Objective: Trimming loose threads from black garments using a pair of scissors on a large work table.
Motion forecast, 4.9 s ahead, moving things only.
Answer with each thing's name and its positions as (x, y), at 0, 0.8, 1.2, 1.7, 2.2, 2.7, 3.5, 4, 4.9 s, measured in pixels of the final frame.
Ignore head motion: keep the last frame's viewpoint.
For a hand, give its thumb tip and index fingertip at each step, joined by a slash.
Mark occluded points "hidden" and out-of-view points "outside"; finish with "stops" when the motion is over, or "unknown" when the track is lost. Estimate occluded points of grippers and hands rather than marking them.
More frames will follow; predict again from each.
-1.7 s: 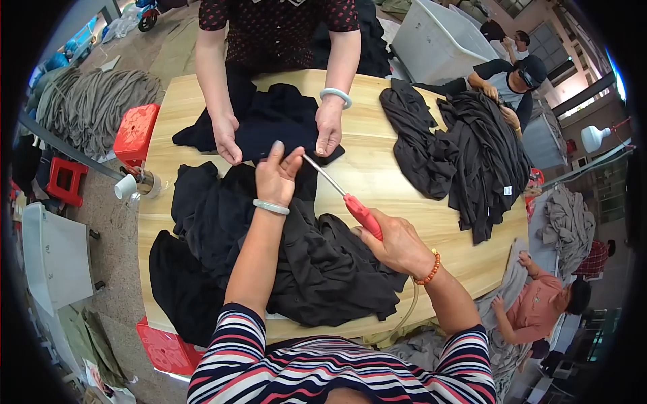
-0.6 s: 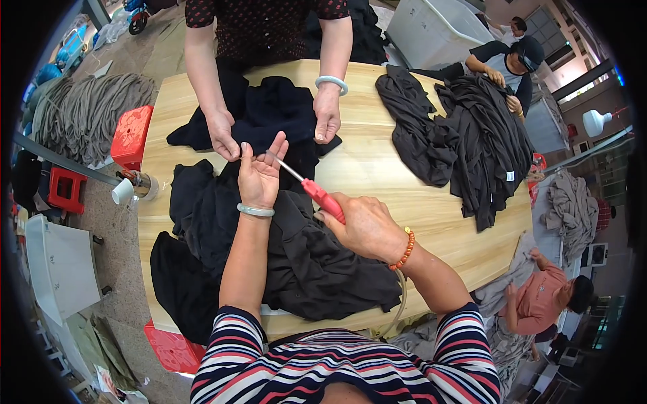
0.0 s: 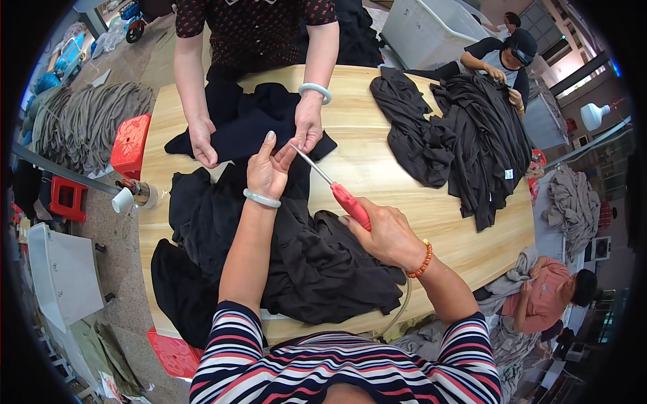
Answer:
red-handled thread trimming tool: (342, 195) (337, 186) (335, 187) (341, 184) (326, 190) (328, 192) (376, 236) (381, 243) (415, 267)
navy buttoned garment: (263, 121) (263, 121) (263, 121) (263, 121) (263, 121) (263, 121) (263, 121) (300, 125) (335, 237)
left hand: (269, 134)/(275, 136) (267, 136)/(277, 143) (267, 139)/(275, 141) (265, 143)/(276, 147) (265, 146)/(276, 147) (266, 146)/(278, 145) (276, 143)/(272, 136) (298, 134)/(282, 125) (355, 300)/(354, 293)
right hand: (346, 220)/(352, 207) (344, 213)/(354, 206) (348, 212)/(355, 204) (350, 210)/(358, 206) (335, 215)/(347, 209) (339, 220)/(343, 206) (375, 254)/(379, 241) (379, 260)/(381, 246) (412, 284)/(411, 267)

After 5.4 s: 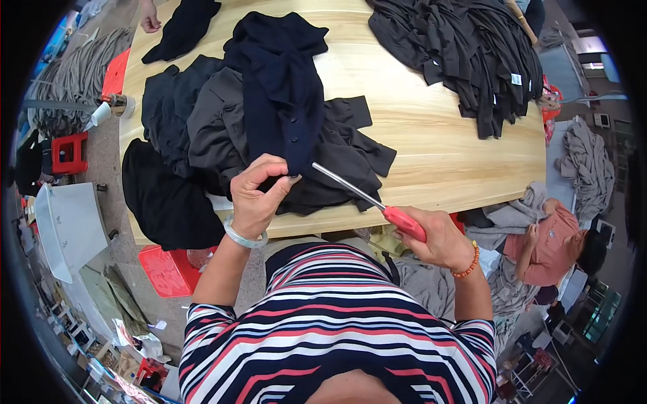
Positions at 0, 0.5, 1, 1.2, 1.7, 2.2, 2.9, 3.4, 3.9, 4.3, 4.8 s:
red-handled thread trimming tool: (394, 215) (380, 221) (383, 206) (383, 205) (388, 200) (384, 201) (374, 200) (374, 199) (371, 201) (381, 186) (387, 183)
left hand: (293, 179)/(290, 173) (287, 191)/(285, 180) (316, 161)/(300, 155) (317, 159)/(299, 153) (316, 163)/(312, 157) (304, 170)/(303, 164) (301, 176)/(301, 168) (299, 178)/(295, 169) (298, 178)/(296, 169) (319, 146)/(299, 136) (301, 143)/(306, 140)
right hand: (401, 234)/(393, 209) (395, 241)/(388, 219) (392, 225)/(390, 208) (392, 222)/(391, 207) (397, 218)/(394, 200) (399, 220)/(397, 204) (391, 219)/(390, 202) (387, 218)/(383, 198) (388, 219)/(383, 201) (391, 203)/(389, 186) (397, 198)/(395, 183)

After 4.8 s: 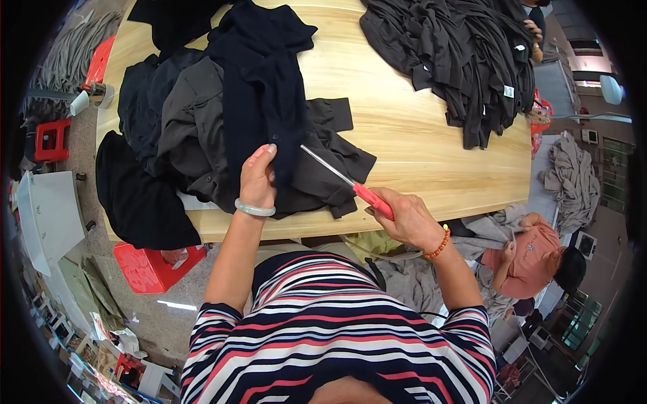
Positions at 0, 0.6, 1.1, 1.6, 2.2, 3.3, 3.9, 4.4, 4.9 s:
red-handled thread trimming tool: (363, 193) (365, 189) (370, 187) (377, 190) (359, 177) (354, 176) (350, 182) (358, 143) (300, 87)
left hand: (275, 146)/(280, 143) (299, 145)/(279, 132) (304, 140)/(285, 131) (297, 138)/(290, 136) (277, 140)/(270, 132) (276, 148)/(277, 139) (276, 148)/(277, 138) (224, 59)/(236, 53) (222, 44)/(229, 48)
right hand: (372, 210)/(371, 194) (375, 207)/(373, 190) (378, 205)/(376, 188) (383, 207)/(382, 189) (372, 194)/(368, 177) (372, 198)/(371, 184) (370, 199)/(370, 186) (363, 165)/(362, 141) (309, 111)/(312, 90)

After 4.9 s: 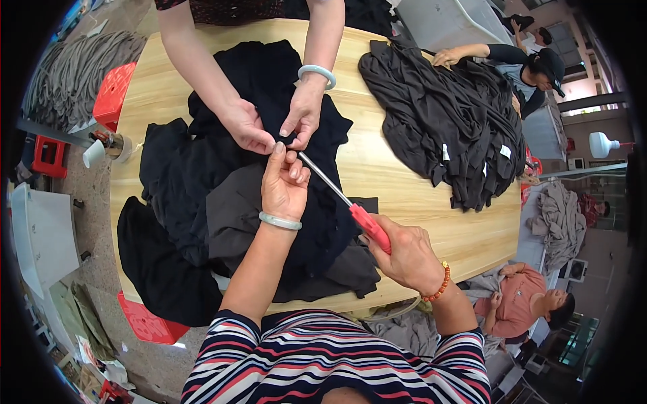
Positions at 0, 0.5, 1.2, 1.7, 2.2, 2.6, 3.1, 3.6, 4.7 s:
red-handled thread trimming tool: (360, 215) (342, 199) (356, 221) (341, 207) (331, 191) (328, 185) (326, 182) (325, 178) (383, 237)
left hand: (276, 144)/(283, 150) (272, 147)/(279, 149) (263, 152)/(277, 145) (258, 137)/(270, 128) (258, 138)/(269, 130) (260, 140)/(270, 134) (261, 142)/(271, 135) (258, 143)/(267, 136) (284, 246)/(286, 236)
right hand: (368, 240)/(370, 218) (349, 226)/(354, 209) (357, 242)/(360, 221) (345, 231)/(349, 209) (336, 215)/(340, 194) (332, 210)/(340, 194) unknown

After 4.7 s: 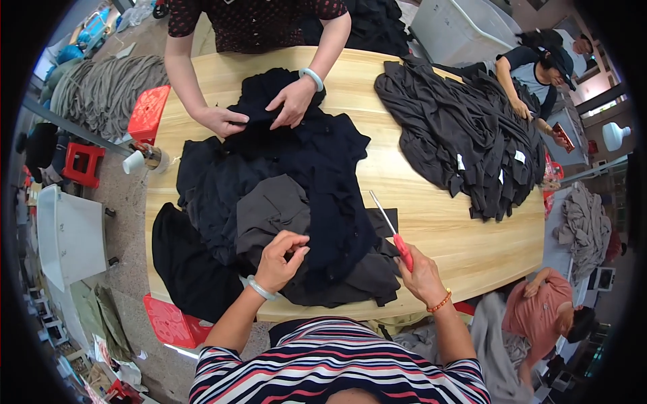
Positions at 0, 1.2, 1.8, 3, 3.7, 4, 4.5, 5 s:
red-handled thread trimming tool: (399, 243) (373, 218) (355, 192) (317, 199) (349, 204) (404, 231) (422, 253) (431, 255)
navy buttoned garment: (334, 187) (334, 187) (334, 187) (334, 187) (334, 187) (334, 187) (331, 192) (335, 170)
left hand: (306, 249)/(307, 240) (289, 152)/(301, 150) (292, 156)/(303, 159) (265, 163)/(278, 166) (265, 172)/(281, 167) (273, 240)/(280, 229) (327, 275)/(328, 270) (350, 217)/(349, 210)
right hand: (398, 260)/(400, 245) (378, 237)/(379, 220) (362, 212)/(371, 205) (330, 217)/(343, 212) (357, 226)/(361, 211) (401, 249)/(404, 234) (419, 268)/(424, 254) (427, 269)/(430, 256)

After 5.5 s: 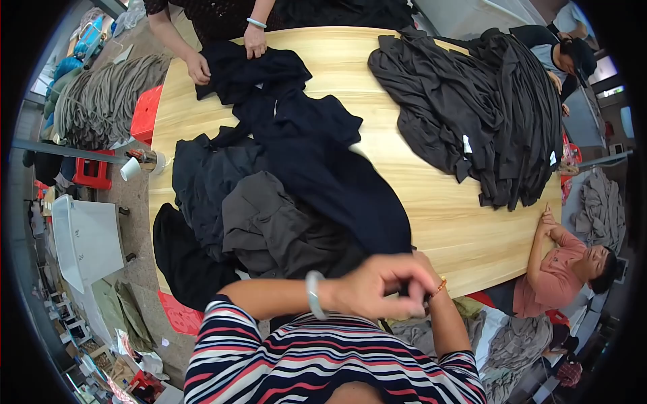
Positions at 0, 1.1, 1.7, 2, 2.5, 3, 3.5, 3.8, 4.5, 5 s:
red-handled thread trimming tool: hidden (399, 169) (384, 247) (346, 258) (332, 261) (350, 282) (362, 283) (365, 285) (360, 296) (362, 296)
navy buttoned garment: (329, 167) (346, 116) (294, 119) stops
dark gray buttoned garment: (288, 232) (288, 232) (288, 232) (307, 234) (306, 237) (307, 234) (306, 233) (303, 237) stops
left hand: (414, 314)/(431, 293) (338, 54)/(344, 56) (269, 254)/(268, 249) (279, 224)/(280, 228) (268, 226)/(274, 228) (288, 250)/(290, 248) (272, 279)/(263, 267) (284, 280)/(278, 271) (297, 274)/(298, 270) (288, 268)/(291, 262)
right hand: (396, 259)/(396, 249) (405, 190)/(410, 183) (389, 256)/(388, 246) (361, 270)/(359, 260) (352, 275)/(354, 265) (367, 293)/(367, 282) (375, 293)/(370, 282) (378, 296)/(373, 284) (378, 308)/(377, 297) (380, 308)/(378, 297)

